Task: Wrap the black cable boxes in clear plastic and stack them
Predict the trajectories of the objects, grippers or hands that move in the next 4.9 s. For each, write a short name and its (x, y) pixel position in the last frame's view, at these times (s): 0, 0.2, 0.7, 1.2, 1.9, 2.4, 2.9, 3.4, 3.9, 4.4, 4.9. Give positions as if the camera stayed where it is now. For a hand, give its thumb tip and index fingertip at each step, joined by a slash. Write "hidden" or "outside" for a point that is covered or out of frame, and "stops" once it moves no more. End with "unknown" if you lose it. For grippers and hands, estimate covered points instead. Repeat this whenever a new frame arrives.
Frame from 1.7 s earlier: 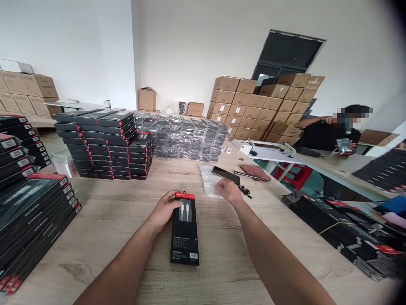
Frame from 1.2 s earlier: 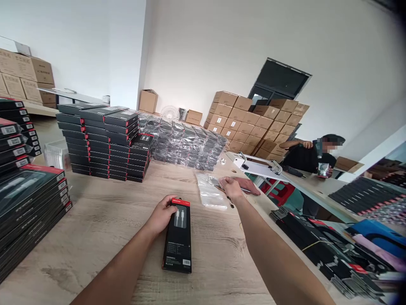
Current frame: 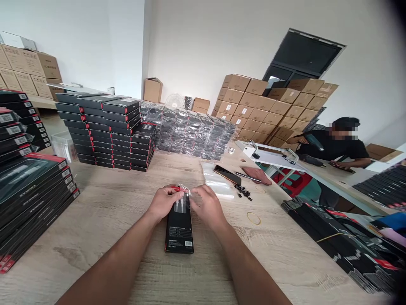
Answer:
black cable box with red top: (180, 222) (180, 224) (173, 237) (172, 230) (173, 225) (172, 224) (173, 228) (176, 221) (185, 208) (181, 201) (182, 198)
clear plastic bag: (185, 192) (193, 191) (193, 195) (189, 190) (188, 190) (189, 191) (191, 193) (189, 189) (199, 174) (185, 184) (185, 187)
left hand: (185, 191)/(185, 193) (184, 191)/(185, 190) (189, 203)/(190, 201) (183, 203)/(179, 190) (182, 200)/(185, 192) (183, 197)/(184, 191) (187, 200)/(185, 193) (183, 194)/(184, 188) (189, 190)/(183, 180) (180, 193)/(178, 186) (178, 212)/(179, 194)
right hand: (193, 198)/(191, 192) (204, 191)/(201, 190) (194, 195)/(193, 198) (196, 195)/(190, 195) (199, 195)/(194, 189) (197, 194)/(199, 197) (200, 196)/(200, 198) (199, 196)/(198, 198) (209, 186)/(210, 191) (197, 202)/(199, 189) (190, 209)/(187, 199)

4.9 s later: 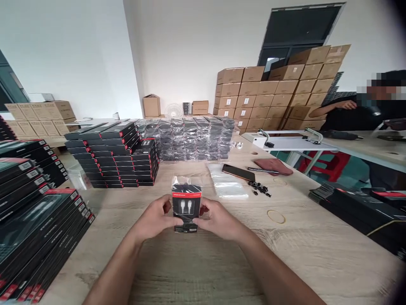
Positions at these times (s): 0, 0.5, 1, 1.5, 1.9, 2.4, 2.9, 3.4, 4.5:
black cable box with red top: (186, 208) (197, 198) (188, 195) (19, 215) (49, 199) stops
black cable box with red top: (144, 146) (144, 146) (144, 146) (144, 146) (144, 146) (144, 146) (144, 146) (146, 142) (189, 238)
clear plastic bag: (186, 197) (195, 203) (186, 202) outside (45, 200) stops
clear plastic bag: hidden hidden hidden hidden hidden hidden hidden (231, 182) (222, 183)
left hand: (181, 225)/(182, 206) (186, 221)/(185, 212) (177, 223)/(179, 236) outside outside outside (15, 248)/(47, 231) (148, 161)/(152, 144) (189, 210)/(188, 199)
right hand: (193, 220)/(191, 210) (208, 190)/(206, 192) (210, 191)/(202, 193) (190, 206)/(189, 211) (189, 210)/(188, 212) (188, 212)/(188, 216) (188, 213)/(189, 218) (191, 210)/(194, 218) (224, 186)/(227, 186)

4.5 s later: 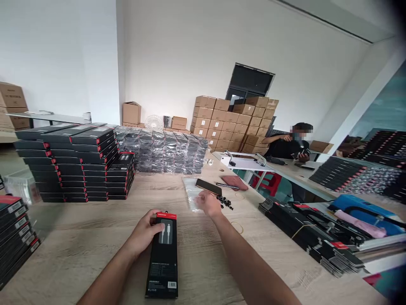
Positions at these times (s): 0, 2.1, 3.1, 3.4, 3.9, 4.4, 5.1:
black cable box with red top: (164, 253) (160, 254) (159, 254) (161, 253) (155, 270) (161, 263) (163, 252)
clear plastic bag: (195, 195) (197, 192) (197, 191) (190, 195) (171, 212) (179, 204) (164, 217)
left hand: (166, 223)/(164, 212) (162, 223)/(167, 216) (162, 223)/(167, 218) (162, 222)/(166, 220) (163, 234)/(171, 216) (168, 225)/(172, 226) (167, 217)/(167, 219)
right hand: (198, 198)/(199, 198) (197, 186)/(198, 191) (198, 179)/(199, 180) (187, 192)/(189, 194) (177, 205)/(178, 209) (180, 202)/(179, 203) (172, 217)/(173, 220)

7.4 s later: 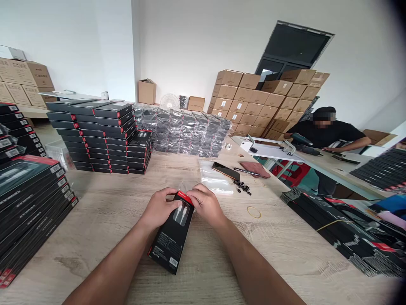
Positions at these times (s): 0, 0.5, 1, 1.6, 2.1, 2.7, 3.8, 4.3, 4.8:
black cable box with red top: (173, 231) (171, 227) (172, 236) (173, 222) (173, 219) (183, 199) (177, 206) (180, 203) (202, 188)
clear plastic bag: (185, 190) (185, 192) (190, 196) (185, 188) (183, 186) (187, 173) (178, 188) (184, 201) (199, 196)
left hand: (181, 202)/(179, 192) (179, 197)/(180, 191) (185, 203)/(185, 198) (179, 191)/(180, 187) (175, 189)/(175, 184) (178, 184)/(173, 179) unknown
right hand: (192, 194)/(184, 196) (196, 192)/(194, 193) (193, 191)/(195, 192) (197, 192)/(196, 195) (194, 191)/(193, 194) (199, 182)/(201, 184) (192, 221)/(189, 204) (199, 211)/(196, 195) (225, 177)/(220, 178)

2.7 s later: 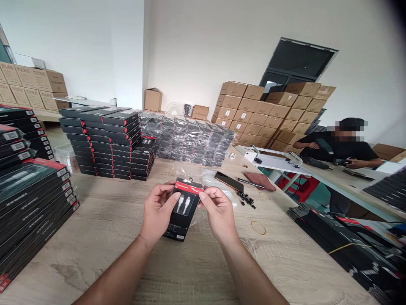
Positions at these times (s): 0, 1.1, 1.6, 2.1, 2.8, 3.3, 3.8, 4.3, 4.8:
black cable box with red top: (183, 209) (175, 216) (178, 213) (202, 198) (150, 192) outside (1, 172) stops
clear plastic bag: (188, 182) (177, 197) (181, 212) (199, 207) (144, 203) outside (22, 173) stops
right hand: (200, 193)/(202, 195) (191, 234)/(189, 215) (199, 224)/(196, 206) (227, 189)/(222, 189) (192, 201)/(187, 203) (175, 220)/(176, 221) (172, 221)/(174, 225) (174, 225)/(173, 229) (178, 222)/(179, 231)

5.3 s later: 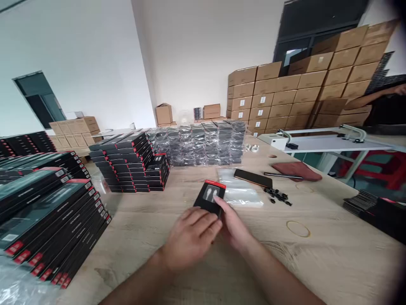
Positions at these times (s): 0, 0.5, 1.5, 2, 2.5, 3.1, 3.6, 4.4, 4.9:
black cable box with red top: (207, 203) (193, 244) (196, 248) (196, 248) (195, 248) (193, 274) (199, 271) (194, 251) (189, 237)
clear plastic bag: hidden (206, 218) (175, 215) (175, 215) (183, 210) (192, 215) (186, 212) (189, 208) (189, 205)
left hand: (210, 235)/(219, 216) (186, 214)/(185, 199) (190, 215)/(191, 219) (191, 213)/(191, 220) (192, 218)/(190, 221) (191, 238)/(194, 220) (198, 236)/(192, 221) (192, 221)/(194, 210) (185, 211)/(188, 204)
right hand: (213, 198)/(203, 201) (208, 208)/(210, 211) (196, 207)/(202, 212) (195, 217)/(197, 219) (202, 207)/(202, 204) (208, 208)/(204, 207) (202, 212)/(202, 214) (207, 210)/(201, 208) (211, 212)/(209, 214)

